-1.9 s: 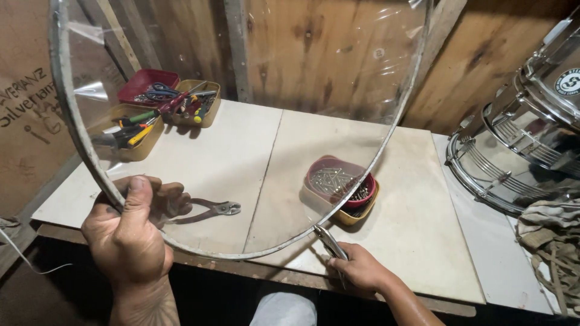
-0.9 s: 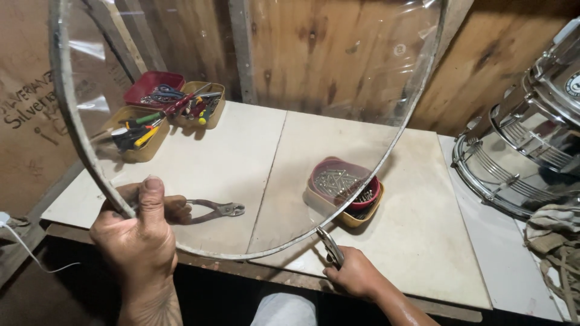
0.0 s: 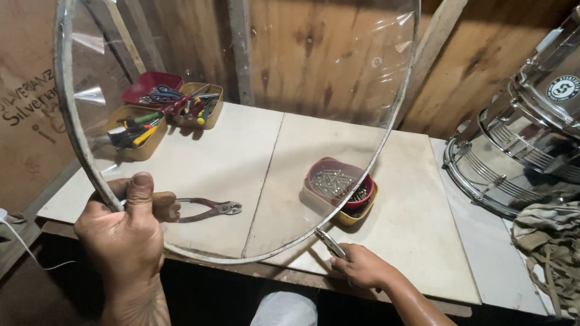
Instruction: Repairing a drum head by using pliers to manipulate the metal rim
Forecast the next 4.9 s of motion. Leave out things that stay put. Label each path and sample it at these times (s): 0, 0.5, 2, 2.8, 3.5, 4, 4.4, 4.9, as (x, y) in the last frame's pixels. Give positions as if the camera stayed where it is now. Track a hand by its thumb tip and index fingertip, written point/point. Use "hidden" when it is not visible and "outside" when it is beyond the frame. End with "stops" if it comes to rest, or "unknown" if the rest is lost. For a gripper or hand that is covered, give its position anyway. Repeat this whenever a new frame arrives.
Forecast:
left hand: (144, 173)/(145, 185) (132, 170)/(127, 181) (139, 173)/(133, 181) (143, 172)/(137, 180) (142, 170)/(135, 178) (143, 167)/(137, 178) (141, 161)/(134, 169) (143, 156)/(135, 166)

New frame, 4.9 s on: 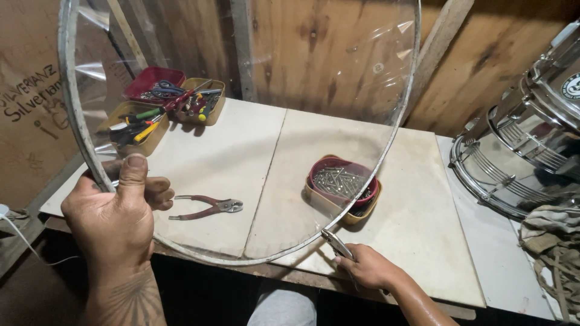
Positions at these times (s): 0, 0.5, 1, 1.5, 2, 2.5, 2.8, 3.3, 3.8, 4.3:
left hand: (138, 155)/(131, 164) (139, 155)/(133, 165) (142, 159)/(135, 167) (141, 166)/(138, 175) (130, 167)/(130, 177) (130, 162)/(124, 173) (130, 165)/(124, 175) (131, 159)/(127, 175) (127, 149)/(115, 166) (130, 155)/(117, 167)
right hand: (335, 259)/(343, 265) (335, 259)/(344, 265) (336, 258)/(341, 264) (334, 262)/(338, 264) (338, 259)/(349, 264) (334, 261)/(343, 266) (332, 260)/(341, 266) (332, 259)/(341, 267) (333, 260)/(343, 267) (336, 271)/(340, 267)

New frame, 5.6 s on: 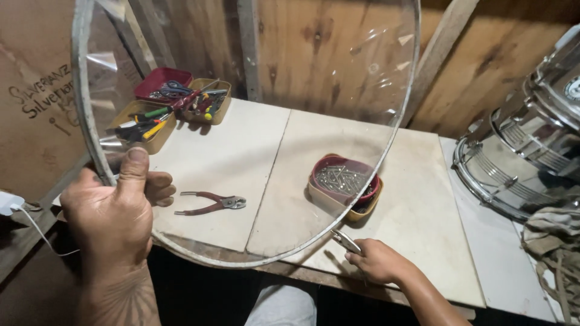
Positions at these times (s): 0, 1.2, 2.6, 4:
clear drum head with metal rim: (246, 109) (254, 106) (263, 121) (273, 104)
silver locking pliers: (350, 245) (339, 241) (336, 242) (339, 246)
left hand: (139, 147)/(131, 160) (142, 150)/(141, 158) (123, 173)/(134, 147) (214, 219)/(223, 217)
right hand: (347, 255)/(356, 261) (334, 251)/(342, 257) (330, 263)/(339, 258) (339, 258)/(345, 262)

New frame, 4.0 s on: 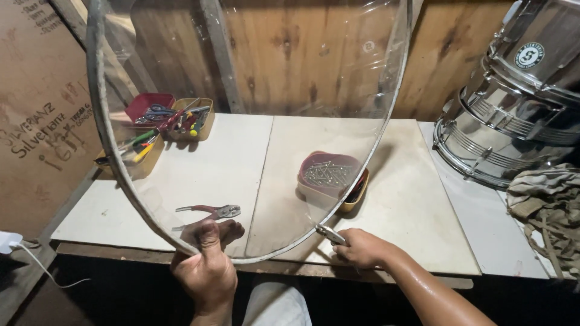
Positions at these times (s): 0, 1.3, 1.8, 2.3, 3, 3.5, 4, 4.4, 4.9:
clear drum head with metal rim: (248, 109) (237, 114) (236, 115) (237, 115) (236, 115) (246, 109) (242, 111) (243, 117) (264, 110)
silver locking pliers: (334, 237) (339, 237) (338, 237) (338, 237) (339, 235) (339, 234) (345, 238) (346, 239) (349, 242)
left hand: (207, 220)/(216, 219) (192, 196)/(202, 206) (195, 195)/(206, 206) (197, 199)/(211, 209) (203, 197)/(216, 210) (204, 199)/(216, 211) (203, 199)/(214, 212) (208, 194)/(224, 208) (214, 187)/(222, 201)
right hand: (336, 249)/(342, 252) (339, 249)/(344, 254) (337, 248)/(342, 252) (336, 247)/(340, 251) (336, 249)/(342, 248) (334, 247)/(343, 248) (341, 254)/(349, 260) (343, 258)/(351, 257) (353, 260)/(353, 262)

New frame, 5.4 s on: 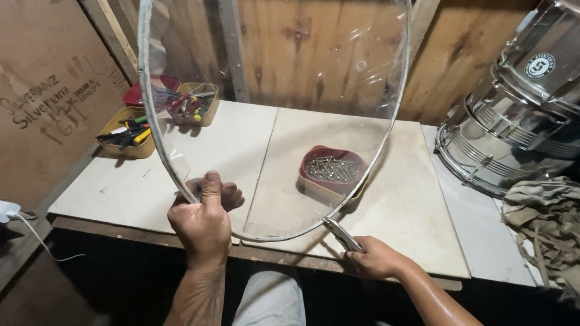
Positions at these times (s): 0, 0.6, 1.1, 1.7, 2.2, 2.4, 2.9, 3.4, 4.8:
clear drum head with metal rim: (273, 101) (259, 104) (264, 106) (274, 96) (270, 100) (271, 100) (283, 94) (249, 95) (243, 100)
silver locking pliers: (345, 238) (344, 241) (341, 243) (354, 234) (354, 230) (355, 230) (356, 232) (342, 232) (336, 232)
left hand: (212, 172)/(220, 186) (204, 172)/(209, 184) (207, 174)/(216, 188) (221, 169)/(232, 183) (221, 173)/(227, 185) (221, 171)/(229, 184) (229, 169)/(237, 182) (200, 183)/(219, 200) (187, 164)/(197, 179)
right hand: (349, 254)/(349, 255) (347, 264)/(341, 260) (338, 266)/(342, 263) (354, 256)/(362, 257) (352, 239)/(352, 250) (353, 237)/(352, 250) (349, 249)/(356, 249) (337, 245)/(344, 249) (339, 249)/(340, 250)

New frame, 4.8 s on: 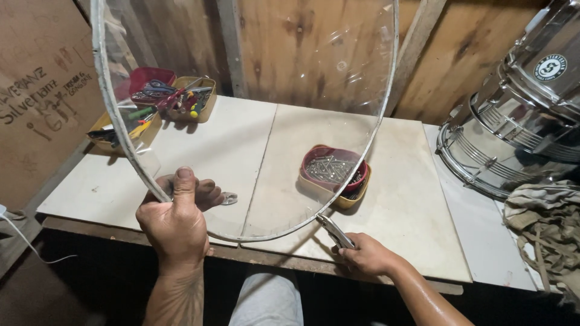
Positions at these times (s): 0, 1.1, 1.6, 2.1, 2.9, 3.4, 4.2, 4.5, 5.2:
left hand: (185, 168)/(195, 183) (186, 174)/(195, 187) (182, 169)/(189, 181) (180, 170)/(192, 183) (184, 164)/(194, 179) (180, 163)/(187, 179) (176, 162)/(183, 176) (175, 161)/(183, 176) (177, 164)/(185, 180)

